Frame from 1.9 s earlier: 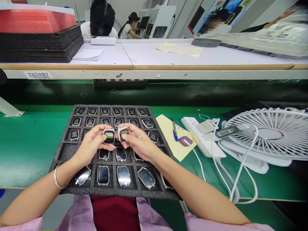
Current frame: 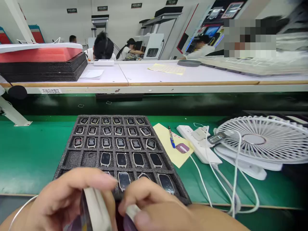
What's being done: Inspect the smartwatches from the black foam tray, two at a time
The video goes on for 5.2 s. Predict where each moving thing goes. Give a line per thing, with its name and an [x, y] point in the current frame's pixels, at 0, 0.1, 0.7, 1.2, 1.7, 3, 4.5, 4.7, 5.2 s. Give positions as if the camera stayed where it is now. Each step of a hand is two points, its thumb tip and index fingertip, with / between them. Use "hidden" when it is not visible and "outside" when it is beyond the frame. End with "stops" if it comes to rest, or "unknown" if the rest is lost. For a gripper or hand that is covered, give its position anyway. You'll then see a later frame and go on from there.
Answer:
silver square smartwatch: hidden [98, 188] [104, 120] [108, 128] [108, 132] [109, 133] [110, 133] stops
silver square smartwatch: hidden [125, 205] [119, 133] [122, 127] [121, 132] stops

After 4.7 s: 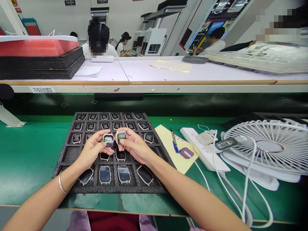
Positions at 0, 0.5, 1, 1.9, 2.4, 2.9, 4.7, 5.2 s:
silver square smartwatch: [108, 140] [108, 140] [108, 140] [96, 80] [94, 64] [100, 115] hidden [62, 162]
silver square smartwatch: [121, 137] [121, 137] [121, 139] [125, 75] [136, 53] [129, 114] [204, 167] [193, 168]
left hand: [109, 142]/[110, 131] [107, 142]/[109, 132] [107, 143]/[109, 132] [103, 93]/[96, 52] [112, 81]/[96, 22] [111, 125]/[104, 90] unknown
right hand: [119, 141]/[117, 131] [120, 144]/[117, 132] [122, 146]/[118, 132] [132, 67]/[121, 59] [132, 77]/[128, 28] [128, 127]/[123, 94] [241, 165]/[167, 142] [175, 135]/[146, 135]

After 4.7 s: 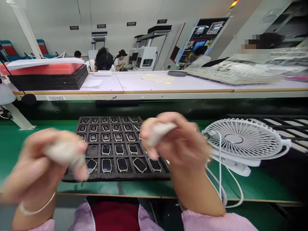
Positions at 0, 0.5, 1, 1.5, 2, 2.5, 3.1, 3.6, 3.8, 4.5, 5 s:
silver square smartwatch: hidden [84, 139] [105, 137] [97, 138] [79, 151] stops
silver square smartwatch: [160, 133] [156, 136] [117, 136] [112, 137] [92, 149] [93, 150] [94, 152] [94, 152] hidden hidden hidden
silver square smartwatch: [106, 150] [106, 150] [106, 150] [106, 150] [106, 150] [106, 150] [108, 136] [100, 132] [102, 135] stops
silver square smartwatch: [119, 150] [119, 150] [119, 150] [119, 150] [119, 150] [119, 150] [119, 140] [110, 134] stops
right hand: [171, 127]/[146, 125] [148, 120]/[134, 123] [114, 135]/[113, 131] [112, 145]/[109, 131] [92, 155]/[91, 145] [116, 142]/[119, 143] [116, 143]/[118, 144] [112, 134]/[109, 130] [113, 136]/[109, 131] stops

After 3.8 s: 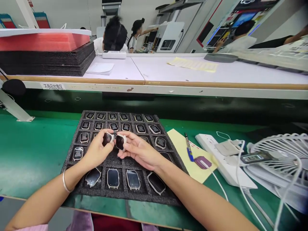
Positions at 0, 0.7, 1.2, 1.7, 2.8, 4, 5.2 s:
silver square smartwatch: [120, 142] [122, 141] [122, 142] [124, 143] [126, 144] [126, 145] [126, 139]
left hand: [114, 142]/[113, 132] [113, 142]/[112, 128] [114, 143]/[113, 131] [114, 143]/[112, 131] [118, 145]/[116, 132] [120, 145]/[118, 133] [114, 141]/[112, 132]
right hand: [123, 145]/[118, 135] [126, 144]/[119, 132] [125, 146]/[118, 134] [128, 147]/[120, 134] [131, 147]/[121, 135] [131, 147]/[121, 135] [125, 143]/[123, 132]

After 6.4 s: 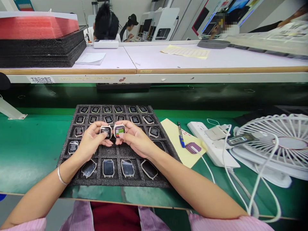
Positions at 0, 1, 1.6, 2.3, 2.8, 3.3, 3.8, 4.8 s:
silver square smartwatch: [106, 132] [107, 133] [107, 133] [106, 131] [104, 129] [102, 126] [107, 123] [108, 115]
silver square smartwatch: [119, 131] [121, 131] [120, 132] [119, 130] [116, 133] hidden [128, 120] [128, 118]
right hand: [117, 135]/[116, 125] [117, 132]/[116, 126] [118, 136]/[116, 126] [118, 137]/[116, 125] [116, 144]/[114, 125] unknown

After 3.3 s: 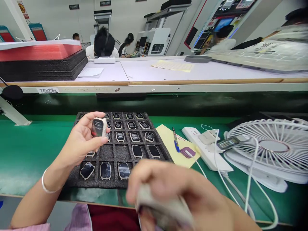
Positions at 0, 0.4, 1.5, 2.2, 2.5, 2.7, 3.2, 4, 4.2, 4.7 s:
silver square smartwatch: [99, 128] [104, 127] [104, 120] [103, 134] [106, 134] [106, 130] [105, 133] [105, 133] [105, 134] [107, 135]
silver square smartwatch: [161, 209] [123, 125] [122, 122] [124, 131] [122, 133] [121, 130] [119, 134] stops
left hand: [110, 137]/[104, 116] [109, 129]/[105, 120] [104, 120]/[105, 106] [100, 125]/[104, 124] [105, 126]/[108, 126] [109, 132]/[107, 123] [109, 137]/[106, 126] [109, 139]/[106, 126] stops
right hand: [159, 223]/[130, 185] [126, 120]/[122, 117] [126, 114]/[120, 114] [128, 122]/[119, 123] [126, 126]/[118, 126] [124, 127]/[119, 124] [120, 140]/[116, 128] [119, 141]/[115, 128] stops

